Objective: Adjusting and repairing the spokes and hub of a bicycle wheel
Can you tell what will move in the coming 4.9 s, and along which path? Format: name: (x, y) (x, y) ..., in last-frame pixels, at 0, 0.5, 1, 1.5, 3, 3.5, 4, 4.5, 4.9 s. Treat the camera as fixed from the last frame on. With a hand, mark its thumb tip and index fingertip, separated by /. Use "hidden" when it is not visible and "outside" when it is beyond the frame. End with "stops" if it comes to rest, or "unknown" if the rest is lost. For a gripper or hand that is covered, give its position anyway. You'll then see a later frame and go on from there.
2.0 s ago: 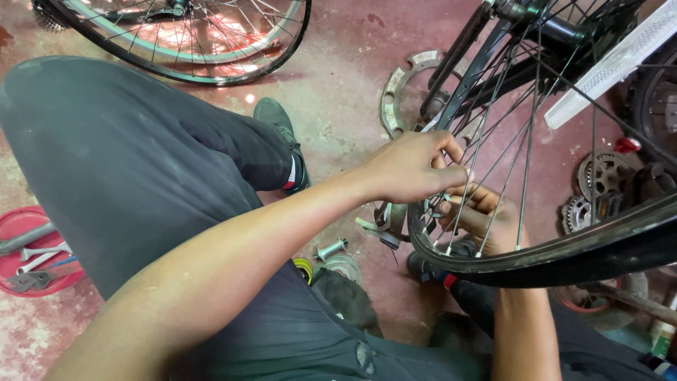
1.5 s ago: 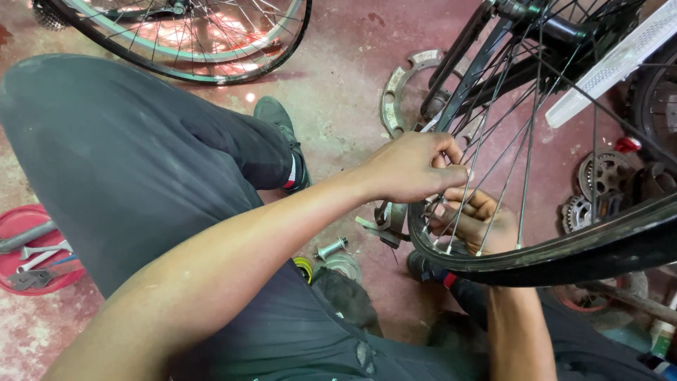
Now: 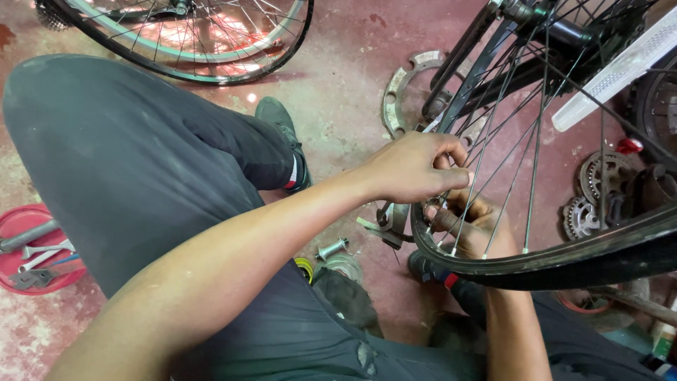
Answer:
black-rimmed bicycle wheel with white reflector: (552, 138) (551, 137) (553, 139) (554, 138) (560, 151) (554, 151) (548, 147) (556, 148) (551, 144)
small silver spoke wrench: (436, 203) (468, 193) (463, 190) (480, 187) (494, 186) (481, 188) hidden hidden hidden
left hand: (466, 181)/(461, 175) (467, 179)/(460, 171) (455, 165)/(453, 168) (498, 141)/(481, 178) (445, 145)/(445, 152) (448, 143)/(448, 154) (447, 127)/(448, 136) (456, 146)/(454, 148) (456, 150)/(454, 160)
right hand: (431, 210)/(438, 203) (451, 192)/(466, 184) (448, 192)/(464, 183) (463, 182)/(478, 179) (482, 192)/(499, 172) (465, 198)/(479, 186) (461, 207)/(459, 205) (477, 208)/(479, 214) (510, 187)/(480, 198)

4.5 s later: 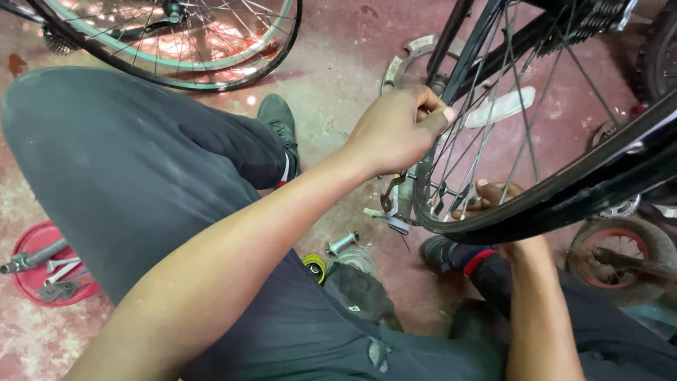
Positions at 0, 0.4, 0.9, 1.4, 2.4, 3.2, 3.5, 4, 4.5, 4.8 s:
left hand: (444, 121)/(444, 124) (445, 126)/(446, 137) (448, 125)/(444, 135) (444, 130)/(445, 137) (464, 96)/(459, 125) (453, 118)/(448, 125) (449, 117)/(444, 120) (466, 83)/(470, 124) (454, 89)/(449, 114) (453, 95)/(447, 115)
right hand: (480, 185)/(483, 192) (511, 161)/(482, 175) (510, 165)/(509, 171) (468, 175)/(467, 187) (460, 174)/(474, 161) (454, 176)/(467, 163) stops

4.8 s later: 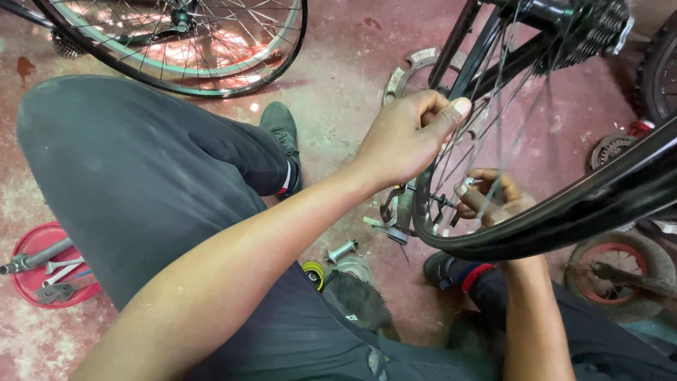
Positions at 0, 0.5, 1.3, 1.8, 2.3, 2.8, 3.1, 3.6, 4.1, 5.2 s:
left hand: (463, 110)/(456, 129) (461, 113)/(456, 131) (449, 123)/(450, 133) (395, 178)/(395, 165) (393, 174)/(391, 169) (425, 141)/(414, 150) (451, 139)/(452, 156) (480, 106)/(477, 157) (458, 106)/(458, 139) (467, 104)/(464, 142)

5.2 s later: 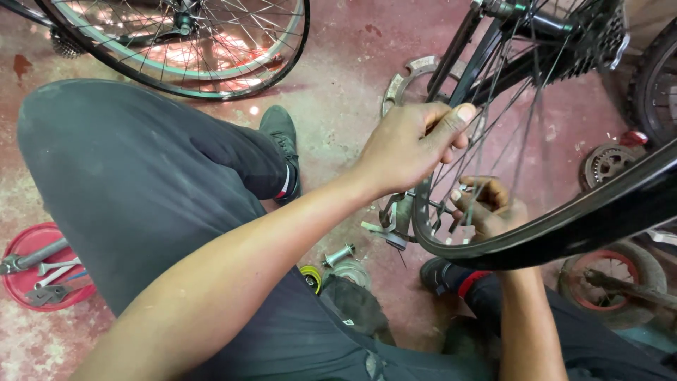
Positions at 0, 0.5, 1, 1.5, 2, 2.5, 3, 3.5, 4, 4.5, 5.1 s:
black-rimmed bicycle wheel with white reflector: (547, 127) (547, 126) (544, 126) (543, 126) (543, 126) (537, 127) (534, 127) (539, 125) (539, 124) (541, 125) (545, 112)
left hand: (467, 113)/(464, 150) (463, 126)/(457, 144) (488, 146)/(481, 125) (478, 155)/(471, 137) (451, 150)/(455, 143) (452, 144)/(457, 145) (467, 165)/(458, 149) (443, 163)/(443, 159) (433, 155)/(442, 156) (440, 177)/(438, 166) (460, 181)/(456, 185)
right hand: (454, 194)/(466, 185) (451, 196)/(463, 185) (452, 194)/(463, 184) (455, 196)/(461, 185) (449, 195)/(461, 184) (448, 195)/(459, 185) (449, 196)/(462, 186) (448, 199)/(459, 189) (445, 198)/(458, 187) (447, 196)/(457, 186) (446, 197)/(450, 191)

